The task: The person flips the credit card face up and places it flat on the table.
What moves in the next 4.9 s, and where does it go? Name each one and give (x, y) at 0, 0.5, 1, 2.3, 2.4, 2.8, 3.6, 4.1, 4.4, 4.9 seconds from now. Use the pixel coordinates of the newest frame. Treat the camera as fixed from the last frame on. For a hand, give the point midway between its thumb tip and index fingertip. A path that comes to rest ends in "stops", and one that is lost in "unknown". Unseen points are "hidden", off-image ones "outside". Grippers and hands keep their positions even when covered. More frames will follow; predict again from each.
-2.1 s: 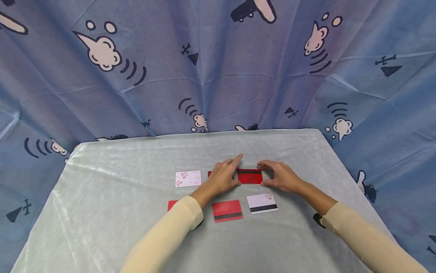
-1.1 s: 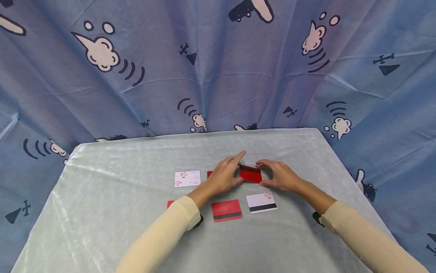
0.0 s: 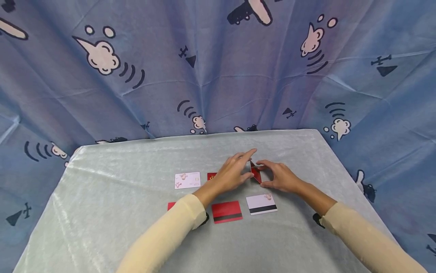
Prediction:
dark red VIP card: (255, 172) (256, 173) (256, 172) (255, 170) (255, 170) (254, 165) (249, 162) stops
right hand: (265, 173) (265, 173) (265, 173) (261, 167) (261, 166) (260, 162) (255, 159) (254, 156) (254, 153) (253, 152)

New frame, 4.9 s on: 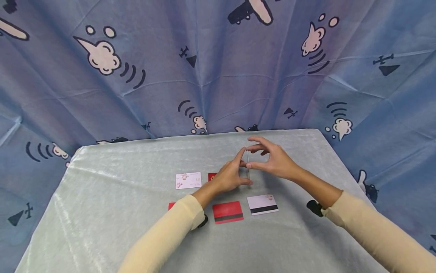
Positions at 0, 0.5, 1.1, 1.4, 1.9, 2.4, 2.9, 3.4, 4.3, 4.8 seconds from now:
dark red VIP card: (247, 164) (249, 165) (251, 169) (252, 170) (252, 172) (251, 176) stops
left hand: (257, 164) (254, 165) (251, 165) (250, 165) (251, 166) (251, 171) (251, 173) (251, 173) (264, 192) (266, 198)
right hand: (254, 152) (260, 154) (266, 162) (268, 164) (269, 168) (267, 171) (266, 174) (266, 175) (273, 190) (277, 199)

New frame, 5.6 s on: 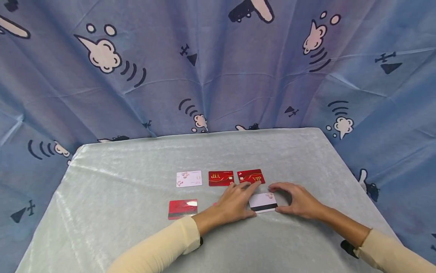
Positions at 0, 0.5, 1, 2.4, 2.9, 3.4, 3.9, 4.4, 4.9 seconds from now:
white floral card: (262, 202) (263, 202) (263, 202) (268, 199) (271, 198) (271, 198) (271, 197) (270, 195) (269, 193)
left hand: (266, 197) (266, 198) (268, 197) (277, 190) (280, 187) stops

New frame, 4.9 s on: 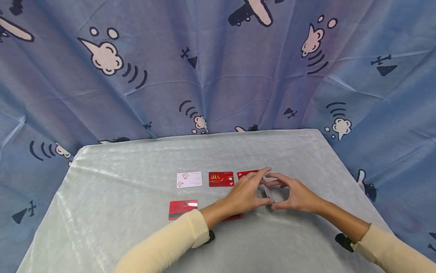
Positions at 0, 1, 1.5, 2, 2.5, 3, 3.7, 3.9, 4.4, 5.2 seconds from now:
white floral card: (268, 193) (268, 190) (266, 185) (265, 184) (265, 184) (264, 185) (265, 185) (263, 186) (261, 188) (261, 193)
left hand: (279, 184) (276, 182) (275, 182) (274, 181) (273, 180) (273, 182) (271, 183) (267, 183) (261, 184) (259, 186)
right hand: (274, 191) (274, 186) (273, 181) (271, 178) (271, 178) (270, 176) (270, 176) (273, 175) (277, 179) (277, 187)

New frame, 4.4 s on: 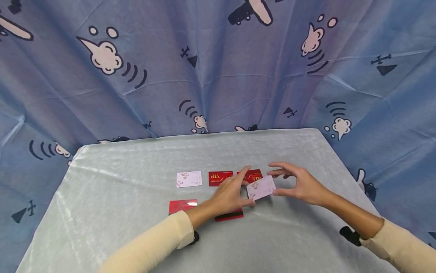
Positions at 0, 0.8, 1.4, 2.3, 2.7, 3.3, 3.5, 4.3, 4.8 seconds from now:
white floral card: (261, 188) (261, 192) (259, 198) (259, 199) (258, 200) (254, 201) stops
left hand: (260, 184) (259, 185) (259, 191) (260, 194) (260, 193) (248, 191) (242, 197) (228, 205) (228, 204)
right hand: (277, 179) (277, 187) (275, 193) (273, 195) (273, 195) (265, 194) (260, 197) (245, 205) (244, 205)

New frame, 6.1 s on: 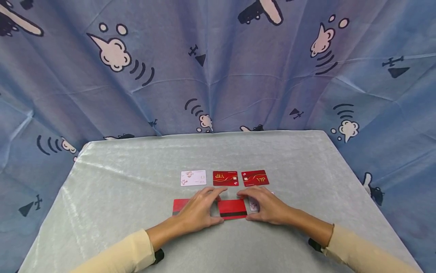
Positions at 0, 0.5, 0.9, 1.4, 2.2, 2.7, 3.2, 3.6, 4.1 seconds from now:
red card with black stripe: (232, 209) (235, 207) (238, 206) (239, 206) (240, 207) (239, 206) (240, 205) (241, 202) (240, 192)
left hand: (233, 203) (238, 200) (244, 200) (246, 199) (246, 198) (246, 198) (246, 197) (245, 196) (243, 194)
right hand: (248, 206) (248, 206) (248, 206) (249, 206) (250, 206) (246, 200) (243, 200) (243, 197) (244, 187)

